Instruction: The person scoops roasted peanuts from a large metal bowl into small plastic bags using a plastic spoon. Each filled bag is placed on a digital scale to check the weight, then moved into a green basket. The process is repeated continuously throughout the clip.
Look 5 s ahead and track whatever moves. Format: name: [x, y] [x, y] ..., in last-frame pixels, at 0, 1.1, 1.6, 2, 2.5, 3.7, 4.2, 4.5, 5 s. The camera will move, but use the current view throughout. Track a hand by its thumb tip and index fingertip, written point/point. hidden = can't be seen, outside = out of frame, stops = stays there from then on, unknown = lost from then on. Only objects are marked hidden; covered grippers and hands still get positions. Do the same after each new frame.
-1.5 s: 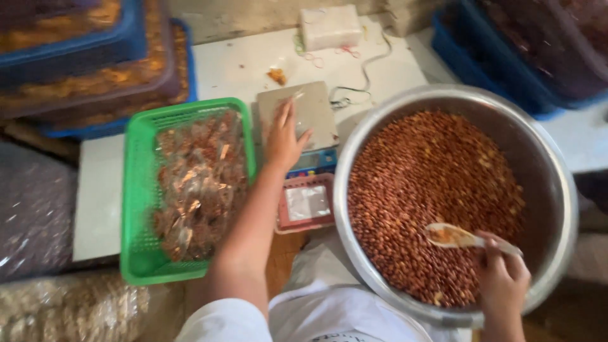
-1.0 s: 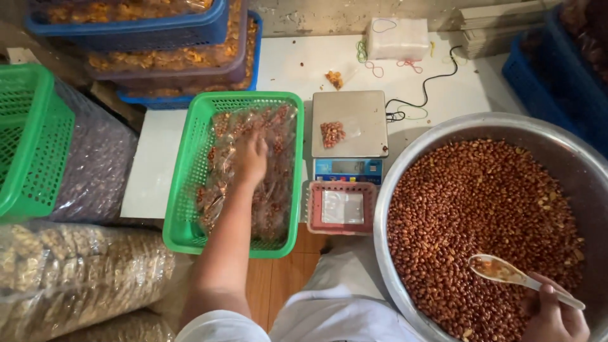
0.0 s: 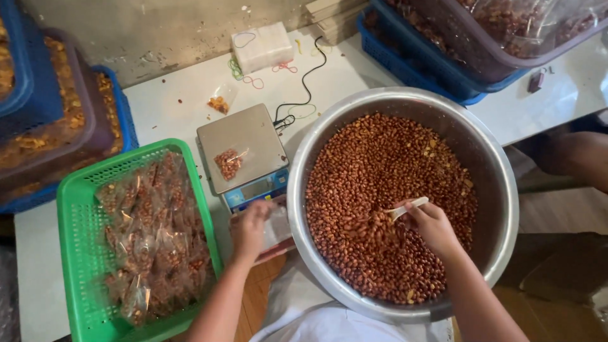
white plastic spoon: [397, 212] [416, 234] [424, 226] [434, 222] [433, 135] [400, 212] [431, 209] [409, 225] [434, 216]
small clear peanut bag: [232, 162] hidden [239, 182] [144, 203] hidden hidden hidden hidden hidden
small clear peanut bag: [266, 215] [249, 135] [232, 140] [232, 140] [232, 140] [232, 140] [232, 140] [243, 130] [366, 235]
small clear peanut bag: hidden hidden hidden hidden [276, 225] [368, 225] [261, 171] [254, 167] [239, 159]
left hand: [265, 210]/[271, 206] [260, 131]/[262, 131] [228, 177]/[229, 172] [149, 206]/[143, 195] [264, 236]/[268, 224] [373, 244]/[373, 229] [268, 172]/[272, 162] [257, 142]/[241, 122] [366, 252]/[374, 221]
right hand: [409, 203]/[399, 207] [431, 232]/[419, 229] [443, 220]/[434, 216] [450, 210]/[443, 212] [450, 139]/[442, 132] [426, 217]/[408, 209] [447, 217]/[437, 209] [428, 220]/[415, 220] [456, 217]/[442, 211]

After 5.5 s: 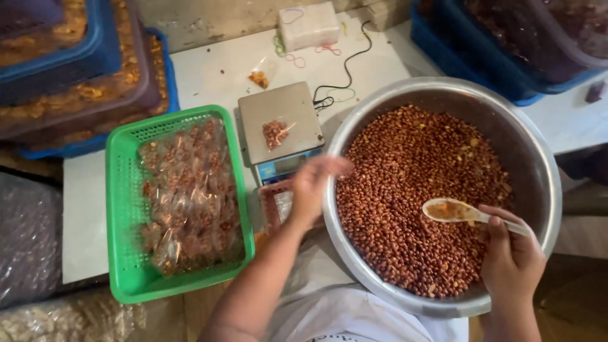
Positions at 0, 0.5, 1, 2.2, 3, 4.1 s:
white plastic spoon: [471, 215] [461, 220] [457, 207] [429, 193] [446, 187] [432, 210]
small clear peanut bag: [328, 168] [226, 125] [162, 169] hidden hidden hidden
small clear peanut bag: [277, 133] [243, 129] [168, 175] hidden hidden hidden
small clear peanut bag: hidden hidden hidden [303, 207] [387, 203] [284, 135]
left hand: [333, 167]/[341, 169] [223, 123]/[205, 114] [174, 169]/[164, 164] [295, 200]/[303, 194] [392, 224]/[394, 201] [295, 193]/[301, 191]
right hand: [496, 217]/[485, 209] [483, 221]/[472, 213] [479, 202]/[474, 199] [447, 187]/[435, 186] [465, 203]/[448, 191] [455, 207]/[442, 204]

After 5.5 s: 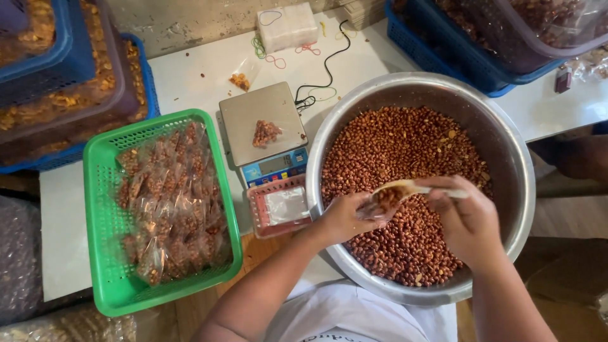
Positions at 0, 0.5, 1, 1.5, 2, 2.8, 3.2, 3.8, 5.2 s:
white plastic spoon: [418, 189] [461, 186] [455, 213] [459, 206] [465, 201] [461, 208] [479, 205] [497, 206] [398, 175]
small clear peanut bag: [267, 133] [267, 133] [269, 140] [384, 225] [380, 217] [387, 221] [342, 191] [269, 150] hidden
small clear peanut bag: [379, 204] [355, 186] [247, 124] [253, 119] [253, 119] [253, 119] [253, 119] [250, 142] hidden
left hand: [383, 227]/[381, 209] [356, 176]/[365, 174] [279, 140]/[279, 136] [386, 237]/[392, 202] [379, 215]/[385, 208] [391, 235]/[393, 204] [337, 186]/[348, 188] [256, 137]/[249, 126] [292, 175]/[297, 176]
right hand: [436, 192]/[422, 185] [486, 184]/[471, 180] [479, 212]/[465, 207] [486, 208]/[468, 201] [494, 202]/[479, 195] [488, 207]/[471, 203] [508, 204]/[492, 198] [528, 204]/[514, 193] [416, 168]/[405, 167]

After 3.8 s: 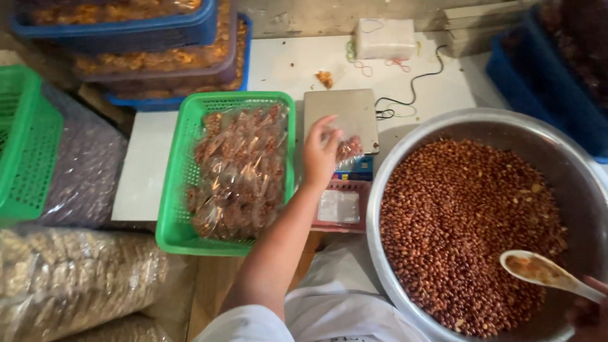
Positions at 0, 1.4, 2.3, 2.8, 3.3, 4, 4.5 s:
white plastic spoon: [562, 280] [466, 212] [461, 193] [474, 231] [492, 242] [517, 233] [542, 271]
small clear peanut bag: hidden [359, 184] [380, 146] [347, 131] stops
small clear peanut bag: hidden hidden hidden [341, 207] [344, 178] [439, 237] [332, 117]
left hand: [336, 132]/[333, 121] [362, 179]/[366, 181] [393, 140]/[394, 139] [338, 220]/[340, 203] [345, 177]/[352, 181] [440, 258]/[443, 236] [352, 128]/[351, 123]
right hand: [605, 290]/[587, 272] [489, 210]/[475, 206] [480, 199]/[469, 194] [499, 229]/[486, 227] [519, 244]/[503, 240] [543, 244]/[526, 232] [571, 282]/[559, 270]

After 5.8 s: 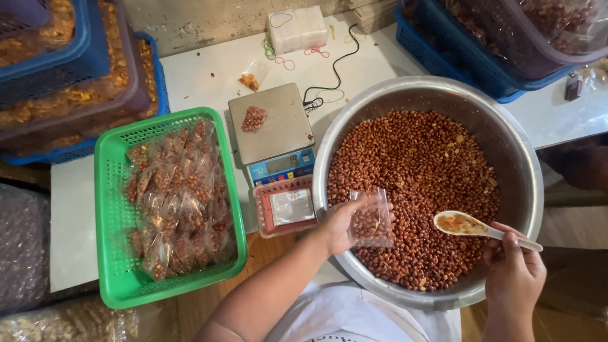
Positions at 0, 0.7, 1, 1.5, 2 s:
white plastic spoon: [485, 230] [477, 230] [486, 230] [472, 220] [457, 137]
small clear peanut bag: [371, 219] [279, 153] [273, 140] [167, 190] hidden
small clear peanut bag: [255, 119] [255, 119] [264, 136] [161, 183] hidden
left hand: [369, 201]/[384, 200] [285, 148]/[288, 143] [271, 138]/[273, 126] [159, 182]/[168, 178] [294, 221]/[295, 206]
right hand: [509, 232]/[497, 226] [501, 231]/[491, 226] [504, 242]/[495, 221] [498, 223]/[487, 215] [469, 143]/[464, 132]

